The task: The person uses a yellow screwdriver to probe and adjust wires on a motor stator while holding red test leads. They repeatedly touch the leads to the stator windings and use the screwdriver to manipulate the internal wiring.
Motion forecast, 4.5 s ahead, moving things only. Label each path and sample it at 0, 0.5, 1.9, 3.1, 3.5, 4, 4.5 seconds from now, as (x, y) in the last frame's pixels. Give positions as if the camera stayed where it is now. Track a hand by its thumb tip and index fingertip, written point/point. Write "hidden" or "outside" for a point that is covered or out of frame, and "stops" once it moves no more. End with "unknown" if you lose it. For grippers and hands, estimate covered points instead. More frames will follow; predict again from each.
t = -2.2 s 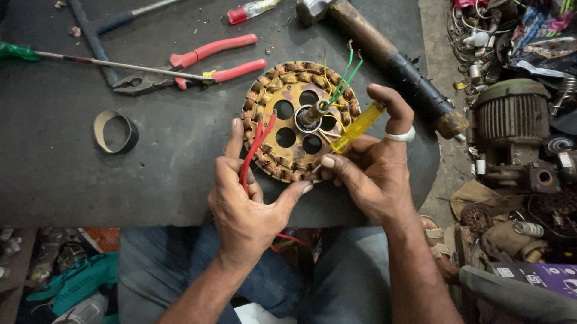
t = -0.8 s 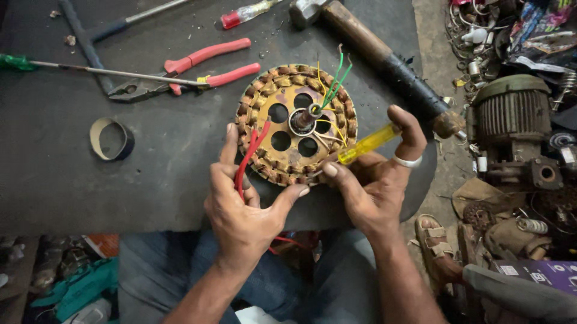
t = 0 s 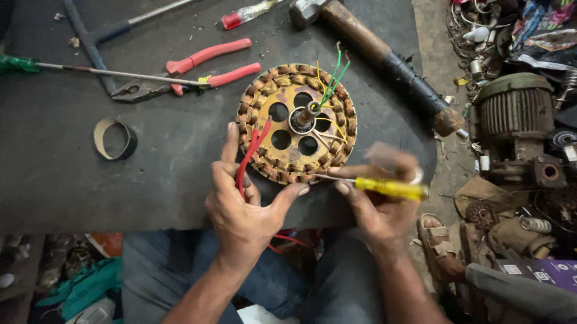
yellow screwdriver: (375, 185) (364, 203) (379, 189) (345, 138) (342, 140) (339, 138) (332, 137)
left hand: (301, 184)/(243, 176) (300, 184)/(244, 179) (301, 185)/(240, 145) (300, 183)/(244, 172) stops
right hand: (344, 183)/(378, 155) (328, 195)/(342, 194) (350, 182)/(366, 176) (319, 163)/(370, 94) (318, 163)/(367, 93) (315, 164)/(358, 93) (314, 162)/(351, 86)

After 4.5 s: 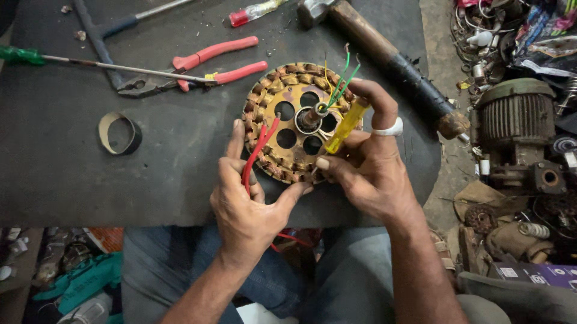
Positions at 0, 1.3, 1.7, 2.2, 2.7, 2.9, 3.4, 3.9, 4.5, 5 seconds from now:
yellow screwdriver: (340, 136) (349, 146) (379, 189) (370, 212) (366, 215) (367, 213) (362, 213) (366, 212) (361, 210) (377, 198)
right hand: (321, 161)/(361, 84) (322, 167)/(368, 105) (347, 182)/(396, 146) (333, 198)/(344, 199) (329, 198)/(339, 199) (331, 198)/(341, 198) (328, 198)/(338, 198) (330, 199)/(340, 199) (327, 197)/(336, 197) (345, 188)/(356, 184)

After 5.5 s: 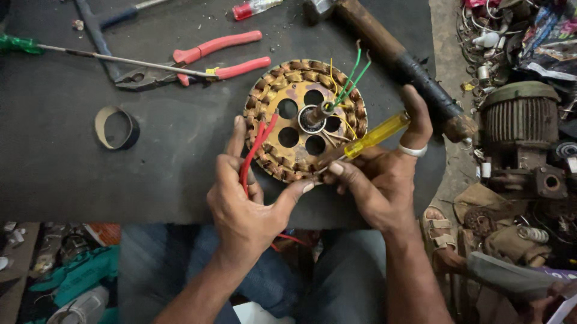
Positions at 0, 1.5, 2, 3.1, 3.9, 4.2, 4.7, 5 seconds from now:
yellow screwdriver: (364, 143) (355, 144) (362, 156) (376, 210) (374, 208) (379, 207) stops
red test lead: (246, 162) (250, 160) (256, 170) (257, 169) (256, 166) stops
red test lead: (252, 156) (255, 155) (261, 165) (263, 164) (263, 162) stops
right hand: (336, 162)/(412, 96) (324, 166)/(382, 108) (332, 180)/(394, 117) (339, 196)/(354, 193) (337, 196)/(353, 192) (345, 193)/(363, 190) (342, 193)/(360, 189) (348, 187)/(367, 186)

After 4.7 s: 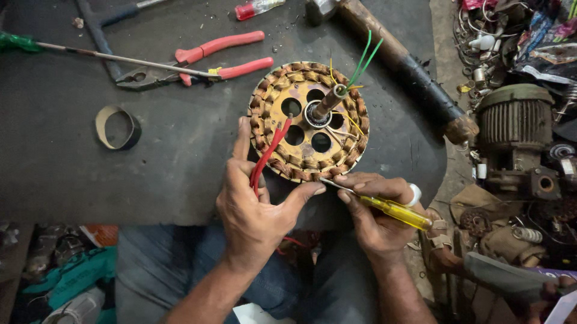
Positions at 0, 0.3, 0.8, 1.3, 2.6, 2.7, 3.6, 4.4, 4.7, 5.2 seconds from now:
yellow screwdriver: (380, 204) (381, 203) (378, 199) (388, 197) (382, 160) (387, 159) (373, 115) stops
left hand: (318, 186)/(258, 174) (318, 183)/(256, 173) (315, 182)/(256, 172) (317, 181)/(256, 171) (315, 180)/(258, 174) (315, 180)/(257, 175) (310, 183)/(258, 177) (315, 183)/(257, 177) (315, 184)/(258, 176) (308, 190)/(248, 142)
right hand: (344, 193)/(363, 188) (349, 187)/(369, 186) (345, 187)/(367, 183) (359, 181)/(380, 181) (349, 171)/(426, 125) (356, 162)/(432, 124) (339, 193)/(314, 175) (341, 186)/(343, 178) (335, 191)/(348, 177) (320, 183)/(326, 165)

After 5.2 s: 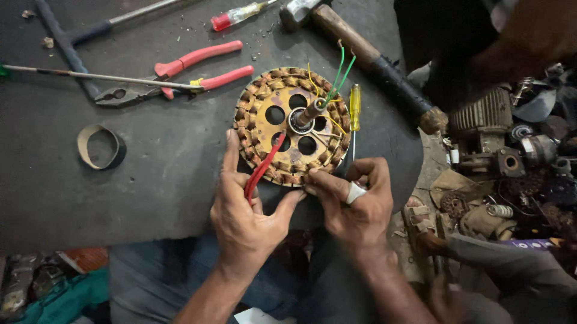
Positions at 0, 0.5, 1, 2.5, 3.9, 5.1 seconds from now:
red test lead: (256, 172) (251, 173) (252, 170) (249, 173) (243, 195) (268, 228)
red test lead: (262, 168) (257, 171) (257, 168) (255, 169) (248, 189) (273, 219)
left hand: (299, 194)/(236, 152) (286, 193)/(224, 139) (283, 187)/(223, 135) (284, 186)/(243, 186) (290, 199)/(245, 197) (261, 251)/(272, 243)
right hand: (310, 186)/(314, 168) (319, 194)/(332, 172) (304, 187)/(311, 164) (309, 183)/(316, 175) (332, 185)/(339, 180) (302, 274)/(300, 262)

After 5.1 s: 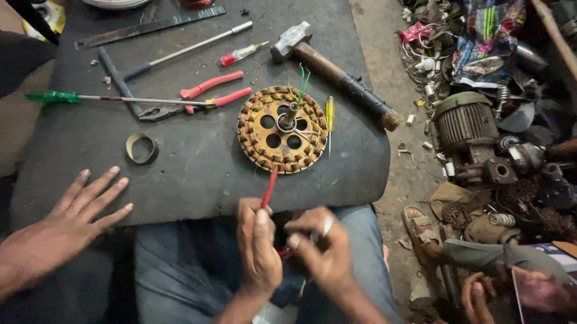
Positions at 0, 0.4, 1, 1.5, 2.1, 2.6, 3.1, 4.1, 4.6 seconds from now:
red test lead: (266, 200) (288, 214) (294, 199) (294, 196) stops
red test lead: (270, 193) (294, 213) (353, 169) (345, 169) (344, 171) (344, 172) (344, 171) (321, 185) (322, 185)
left hand: (260, 214)/(270, 214) (281, 227)/(290, 229) (291, 210)/(288, 201) (292, 207)/(289, 195) stops
right hand: (294, 238)/(292, 229) (287, 253)/(291, 249) (356, 186)/(359, 171) (351, 182)/(352, 169) (350, 183)/(351, 171) (349, 184)/(351, 172) (348, 183)/(350, 172) (330, 196)/(329, 183) (330, 197)/(330, 183)

